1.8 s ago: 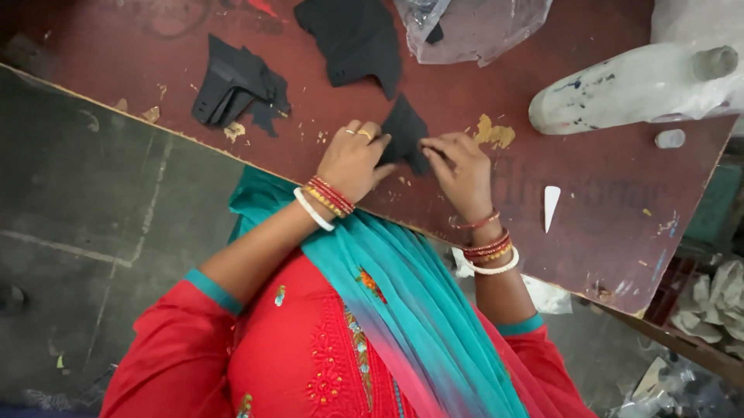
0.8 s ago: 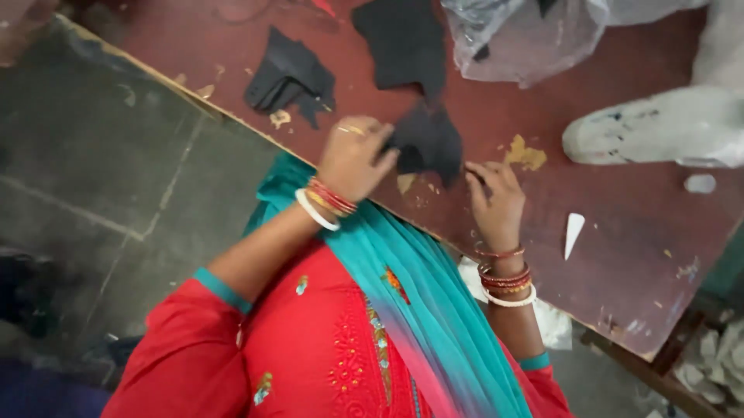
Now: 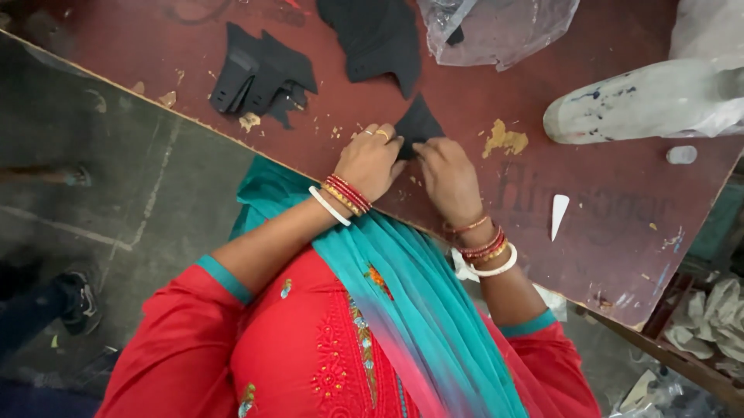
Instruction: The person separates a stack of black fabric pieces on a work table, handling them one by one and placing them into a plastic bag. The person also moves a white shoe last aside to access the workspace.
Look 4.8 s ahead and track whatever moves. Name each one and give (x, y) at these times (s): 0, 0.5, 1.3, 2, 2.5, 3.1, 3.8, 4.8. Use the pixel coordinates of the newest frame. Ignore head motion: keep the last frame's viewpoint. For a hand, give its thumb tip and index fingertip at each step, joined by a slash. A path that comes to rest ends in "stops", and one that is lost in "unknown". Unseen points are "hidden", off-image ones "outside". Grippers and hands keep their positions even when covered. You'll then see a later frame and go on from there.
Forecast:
black fabric piece: (416, 125) (344, 98) hidden hidden hidden hidden hidden hidden
black fabric piece: hidden hidden hidden (414, 123) (415, 124) (303, 87) hidden hidden
left hand: (402, 165)/(399, 143) (332, 129)/(315, 105) (395, 154)/(389, 140) (404, 153)/(394, 132) (405, 149)/(395, 135) (337, 101)/(321, 61) (392, 167)/(399, 147) (403, 166)/(405, 145)
right hand: (424, 161)/(417, 146) (461, 159)/(460, 146) (415, 113)/(413, 100) (422, 140)/(417, 127) (423, 144)/(418, 132) (459, 156)/(459, 144) (419, 147)/(415, 135) (423, 148)/(420, 137)

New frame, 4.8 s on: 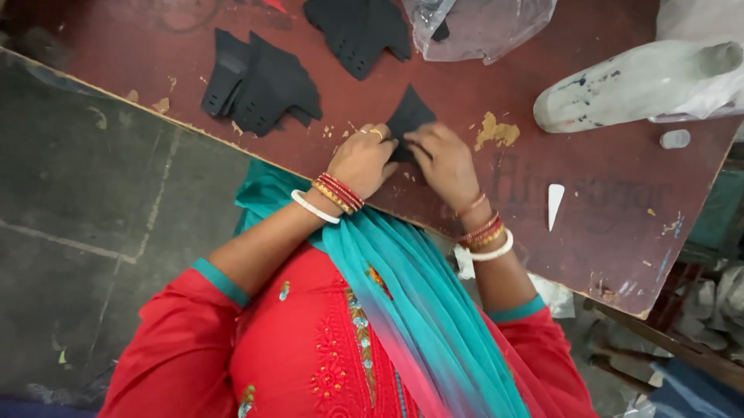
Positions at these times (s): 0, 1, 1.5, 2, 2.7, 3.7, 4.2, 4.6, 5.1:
stack of black fabric pieces: (358, 30) (358, 30) (358, 30) (358, 30) (358, 30) (360, 29) (404, 98) (395, 97) (395, 97)
black fabric piece: (408, 120) (413, 126) (408, 121) (293, 85) hidden hidden hidden hidden hidden
black fabric piece: hidden hidden hidden (426, 125) (408, 123) hidden hidden hidden hidden
black fabric piece: hidden hidden hidden hidden hidden hidden hidden (394, 154) (411, 160)
left hand: (394, 166)/(395, 145) (399, 165)/(393, 134) (392, 160)/(389, 143) (302, 115)/(286, 94) (402, 144)/(395, 127) (375, 13)/outside (400, 155)/(390, 113) (387, 176)/(388, 154) (388, 178)/(386, 156)
right hand: (412, 147)/(409, 137) (438, 157)/(435, 146) (423, 159)/(418, 151) (466, 161)/(466, 149) (417, 111)/(415, 103) (469, 149)/(472, 138) (455, 145)/(456, 135) (410, 168)/(405, 158) (446, 177)/(443, 167)

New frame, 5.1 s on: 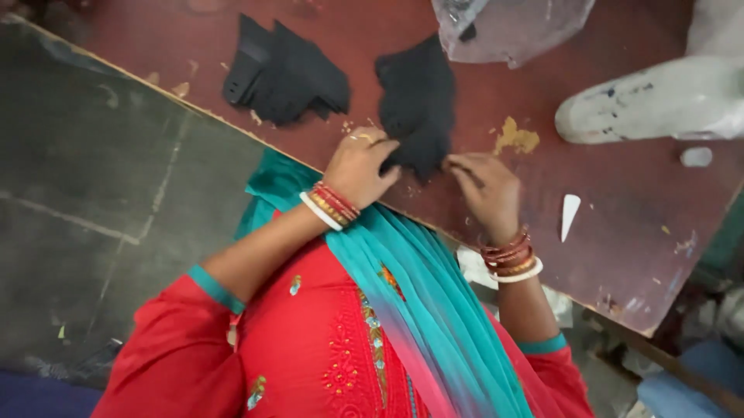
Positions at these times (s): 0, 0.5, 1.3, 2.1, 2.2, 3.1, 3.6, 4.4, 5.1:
fanned pile of black fabric pieces: (284, 73) (284, 73) (284, 73) (284, 73) (284, 73) (232, 52) (255, 48) stops
black fabric piece: (418, 151) (306, 74) hidden hidden hidden hidden hidden hidden hidden
black fabric piece: hidden hidden hidden hidden hidden hidden (432, 126) (425, 129) (306, 28)
left hand: (396, 168)/(394, 145) (404, 159)/(397, 127) (344, 121)/(321, 86) (403, 159)/(404, 139) (404, 159)/(401, 141) (296, 88)/(302, 65) (410, 145)/(413, 120) (388, 138)/(384, 114) (410, 147)/(408, 127)
right hand: (455, 168)/(452, 158) (438, 145)/(435, 135) (459, 165)/(458, 154) (427, 152)/(422, 141) (429, 165)/(425, 154) (458, 163)/(459, 151) (460, 149)/(459, 136) (466, 165)/(466, 154) (428, 123)/(426, 115)

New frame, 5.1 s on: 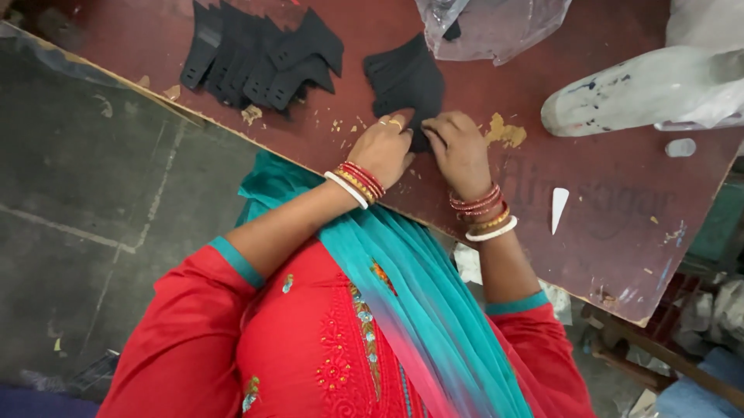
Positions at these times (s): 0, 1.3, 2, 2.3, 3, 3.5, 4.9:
black fabric piece: hidden (422, 136) (426, 136) (345, 85) (323, 71) (323, 71) hidden
black fabric piece: hidden hidden hidden hidden (439, 142) (435, 143) (339, 101)
left hand: (411, 155)/(410, 136) (360, 140)/(346, 124) (407, 158)/(404, 143) (323, 115)/(319, 109) (411, 171)/(417, 143) (408, 167)/(410, 141) (444, 179)/(430, 165)
right hand: (429, 132)/(427, 124) (464, 157)/(465, 146) (436, 167)/(430, 156) (462, 171)/(464, 159) (440, 169)/(438, 160) (440, 176)/(438, 169) (480, 167)/(483, 157)

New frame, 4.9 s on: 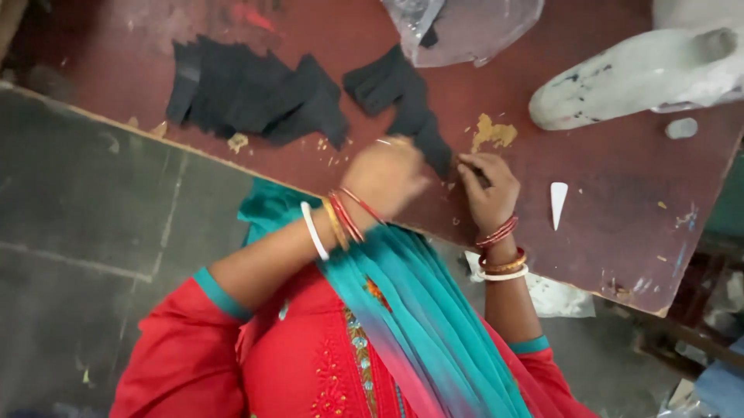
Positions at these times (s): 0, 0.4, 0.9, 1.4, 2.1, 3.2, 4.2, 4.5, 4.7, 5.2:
stack of black fabric pieces: (384, 82) (384, 82) (384, 82) (384, 82) (384, 82) (425, 151) (416, 155) (416, 155) (416, 146) (414, 137)
black fabric piece: (432, 144) (414, 142) (427, 184) (427, 184) (434, 193) hidden hidden hidden hidden hidden
black fabric piece: hidden hidden (416, 133) (408, 126) (307, 101) hidden hidden hidden hidden hidden
black fabric piece: hidden hidden hidden hidden hidden hidden (409, 142) (314, 111) hidden hidden
left hand: (425, 184)/(410, 171) (403, 170)/(399, 153) (408, 154)/(390, 134) (400, 152)/(389, 140) (412, 198)/(409, 176) (411, 171)/(409, 136) (384, 154)/(382, 147) (323, 134)/(310, 119) (411, 172)/(398, 151) (403, 167)/(397, 153)
right hand: (463, 166)/(465, 156) (423, 150)/(420, 140) (447, 156)/(447, 147) (416, 143)/(411, 133) (491, 164)/(495, 154) (463, 167)/(465, 156) (465, 170)/(466, 159) (464, 164)/(466, 155) (446, 160)/(444, 150) (430, 169)/(426, 159)

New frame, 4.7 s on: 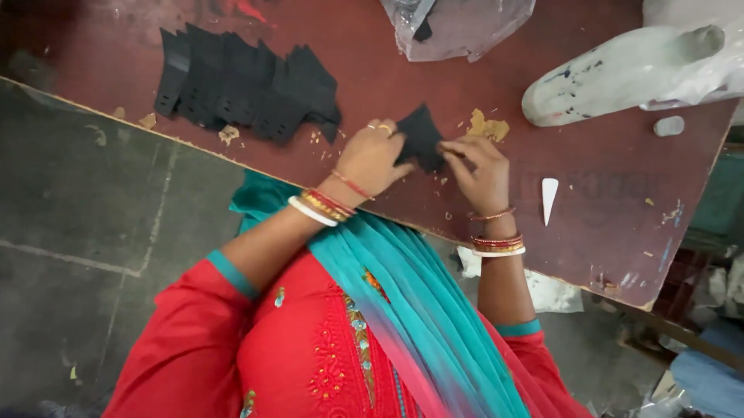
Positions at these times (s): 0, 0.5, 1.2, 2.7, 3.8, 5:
stack of black fabric pieces: (418, 137) (416, 129) (409, 131) (422, 167) (374, 144) hidden
fanned pile of black fabric pieces: (248, 85) (248, 85) (248, 85) (248, 85) (248, 85) (299, 112)
left hand: (411, 165)/(399, 145) (403, 161)/(397, 147) (397, 162)/(393, 136) (393, 144)/(390, 125) (360, 167)/(353, 141) (314, 100)/(266, 81)
right hand: (447, 153)/(445, 143) (430, 162)/(426, 153) (423, 146)/(416, 133) (466, 136)/(464, 125) (381, 157)/(390, 135) (316, 131)/(328, 89)

